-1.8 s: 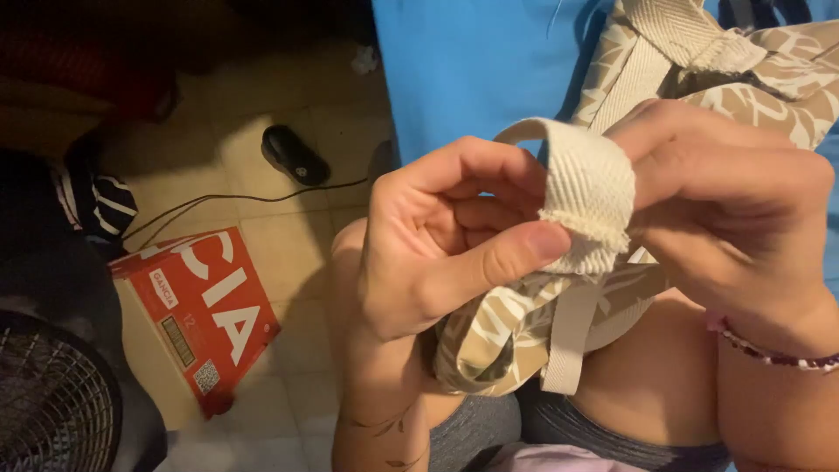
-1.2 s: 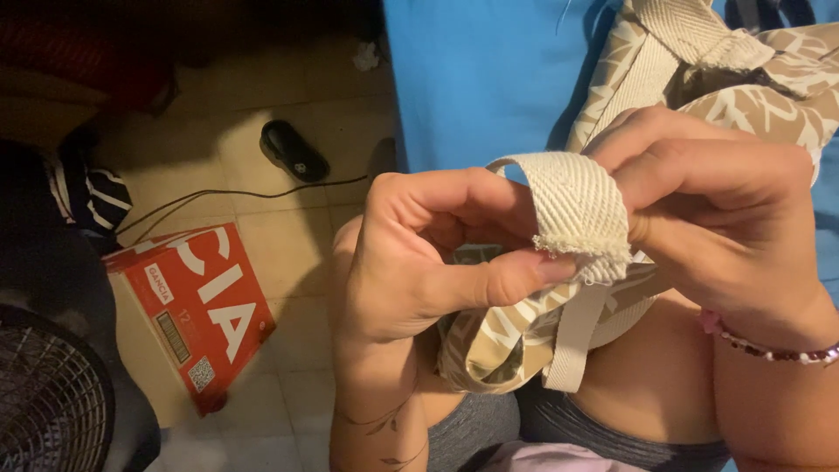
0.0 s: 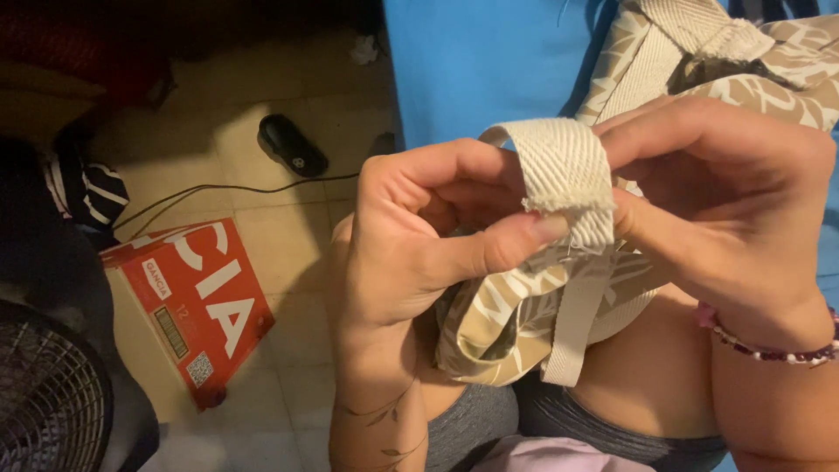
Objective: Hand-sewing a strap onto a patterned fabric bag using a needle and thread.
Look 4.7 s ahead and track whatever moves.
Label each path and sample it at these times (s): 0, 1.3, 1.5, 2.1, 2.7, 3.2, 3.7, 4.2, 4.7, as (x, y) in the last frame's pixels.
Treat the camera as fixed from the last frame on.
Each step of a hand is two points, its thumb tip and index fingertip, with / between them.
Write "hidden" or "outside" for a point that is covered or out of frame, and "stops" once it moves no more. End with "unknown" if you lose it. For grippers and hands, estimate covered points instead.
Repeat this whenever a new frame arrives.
beige leaf-patterned fabric bag with cream straps: (603, 269) (634, 201) (596, 199) (590, 213) (624, 210) (624, 214) (632, 212) (609, 216) (605, 219)
sewing needle with white thread: hidden outside hidden hidden hidden (764, 75) outside (616, 167) (570, 164)
left hand: (561, 233)/(553, 182) (455, 104)/(433, 84) (455, 107)/(432, 88) (474, 121)/(453, 108) (503, 127)/(480, 112) (496, 123)/(476, 106) (489, 128)/(477, 101) (524, 158)/(504, 141) (530, 166)/(507, 148)
right hand: (592, 195)/(595, 156) outside (634, 122)/(626, 95) (626, 114)/(608, 126) (752, 130)/(793, 231) outside outside (667, 170)/(670, 185) (618, 155)/(635, 177)

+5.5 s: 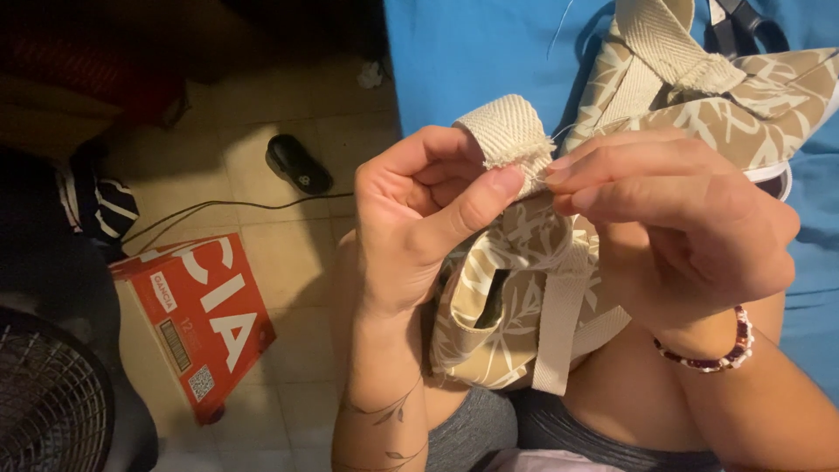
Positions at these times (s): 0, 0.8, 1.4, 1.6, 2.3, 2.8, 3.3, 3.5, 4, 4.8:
beige leaf-patterned fabric bag with cream straps: (581, 233) (580, 230) (579, 232) (575, 232) (604, 217) (636, 180) (665, 147) (659, 155) (662, 171) (607, 176)
sewing needle with white thread: (544, 185) (541, 178) (544, 174) (545, 166) hidden hidden hidden hidden hidden hidden
left hand: (514, 179)/(497, 164) (512, 177)/(493, 165) (518, 183)/(494, 167) (534, 184)/(506, 167) (507, 177)/(498, 141) (459, 289)/(447, 294) (473, 297)/(483, 364) (543, 336)/(527, 305) (506, 471)/(466, 421) (553, 261)/(518, 252)
right hand: (598, 197)/(591, 204) (576, 172)/(620, 191) (636, 168)/(594, 214) (625, 156)/(605, 151) (516, 227)/(614, 162) (580, 434)/(619, 319) (592, 294)/(604, 286) (603, 303)/(583, 284) (572, 261)/(607, 251) (574, 260)/(618, 233)

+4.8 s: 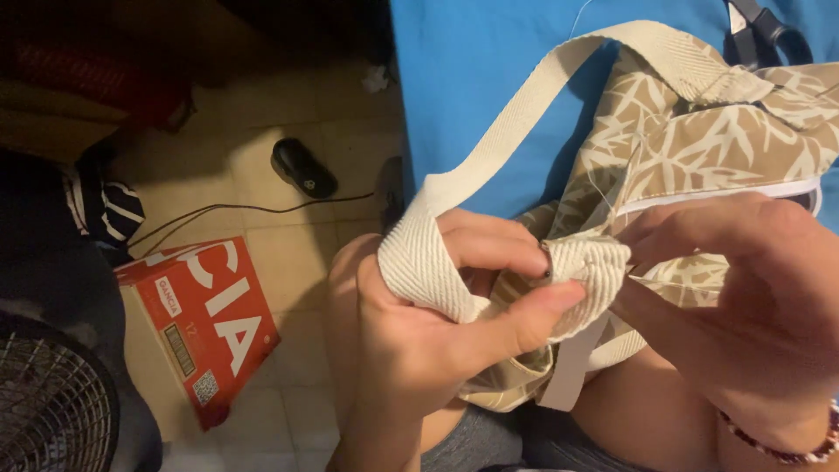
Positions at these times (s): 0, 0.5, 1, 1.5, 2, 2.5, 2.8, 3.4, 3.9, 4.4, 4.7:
beige leaf-patterned fabric bag with cream straps: (636, 197) (660, 202) (677, 195) (675, 191) (664, 188) (654, 187) (652, 184) (634, 185) (621, 189) (625, 192) (630, 192)
sewing needle with white thread: hidden (585, 283) (588, 292) (591, 302) (583, 301) hidden hidden hidden hidden hidden hidden
left hand: (579, 288)/(541, 278) (592, 305)/(536, 327) (604, 323)/(537, 355) (593, 325)/(527, 348) (586, 322)/(541, 347) (565, 299)/(554, 329) (549, 297)/(519, 335) (525, 292)/(454, 253) (543, 295)/(467, 264) (545, 304)/(465, 274) (551, 297)/(475, 264)
right hand: (595, 281)/(644, 255) (597, 279)/(611, 246) (609, 302)/(614, 256) (606, 313)/(616, 264) (606, 318)/(613, 260) (576, 299)/(595, 258) (559, 296)/(586, 252) (537, 300)/(549, 251) (560, 308)/(578, 260) (584, 314)/(582, 263) (589, 326)/(569, 272)

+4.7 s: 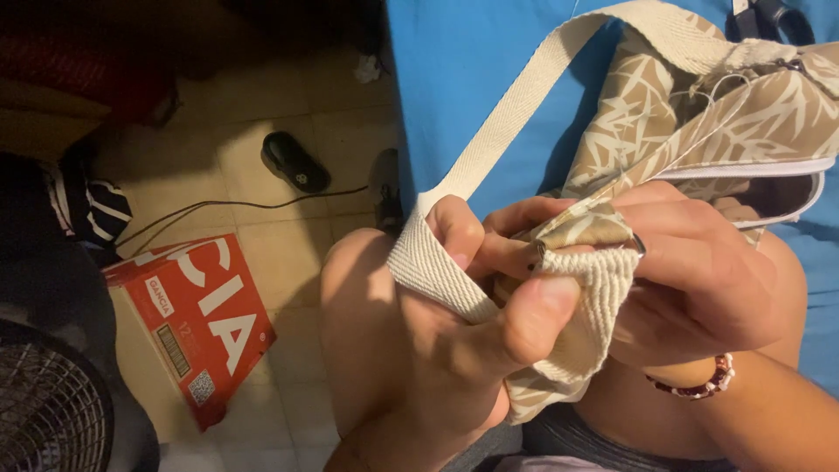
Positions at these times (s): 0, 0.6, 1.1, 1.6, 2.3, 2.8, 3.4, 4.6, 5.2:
beige leaf-patterned fabric bag with cream straps: (642, 174) (649, 176) (642, 191) (668, 176) (669, 179) (669, 177) (665, 167) (644, 238) (639, 235)
sewing needle with white thread: hidden hidden (616, 216) (639, 211) (624, 217) (612, 214) hidden hidden hidden
left hand: (564, 285)/(483, 254) (554, 257)/(464, 271) (582, 241)/(498, 262) (591, 239)/(502, 259) (595, 252)/(508, 256) (595, 247)/(511, 255) (570, 319)/(596, 185) (561, 194)/(549, 190) (559, 195)/(546, 182)
right hand: (598, 313)/(578, 260) (606, 281)/(716, 281) (654, 234)/(644, 200) (747, 168)/(662, 197) (681, 225)/(633, 204) (627, 232)/(620, 211) (701, 192)/(625, 176) (601, 150)/(590, 161) (617, 164)/(596, 170)

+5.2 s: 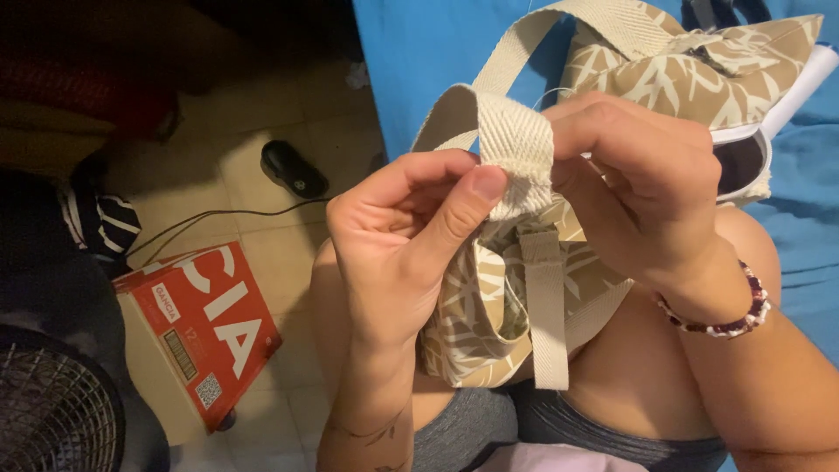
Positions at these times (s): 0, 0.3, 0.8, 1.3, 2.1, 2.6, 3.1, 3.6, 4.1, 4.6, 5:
beige leaf-patterned fabric bag with cream straps: (570, 216) (571, 216) (572, 217) (588, 203) (594, 204) (567, 221) (555, 220) (575, 240) (582, 212) (566, 201) (557, 201)
sewing needle with white thread: hidden hidden hidden (506, 187) hidden hidden hidden hidden hidden hidden (500, 162)
left hand: (491, 182)/(484, 171) (490, 178)/(486, 175) (493, 180)/(486, 174) (475, 158)/(467, 147) (407, 101)/(395, 101) (422, 113)/(409, 110) (425, 121)/(408, 113) (469, 130)/(454, 136) (458, 137)/(445, 133) (463, 163)/(443, 143) (457, 168)/(435, 147)
right hand: (548, 151)/(534, 158) (569, 123)/(541, 163) (546, 135)/(530, 163) (529, 172)/(546, 138) unknown

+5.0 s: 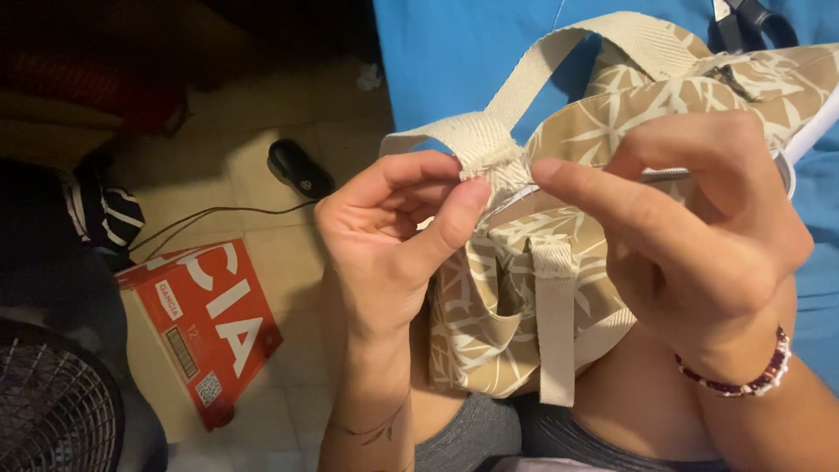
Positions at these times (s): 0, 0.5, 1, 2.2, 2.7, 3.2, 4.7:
beige leaf-patterned fabric bag with cream straps: (583, 229) (567, 233) (565, 235) (585, 238) (575, 278) (584, 269) (588, 253)
sewing needle with white thread: (527, 187) (510, 189) (509, 187) hidden hidden (561, 202) (545, 198)
left hand: (482, 191)/(460, 169) (488, 193)/(467, 178) (495, 195)/(472, 179) (548, 198)/(536, 180) (578, 213)/(563, 155) (575, 229)/(561, 157) (571, 220)/(548, 154)
right hand: (634, 157)/(549, 163) (583, 177)/(534, 175) (597, 172)/(534, 169) (592, 168)/(579, 166) (559, 209)/(559, 187) (569, 195)/(567, 190) (598, 180)/(633, 151)

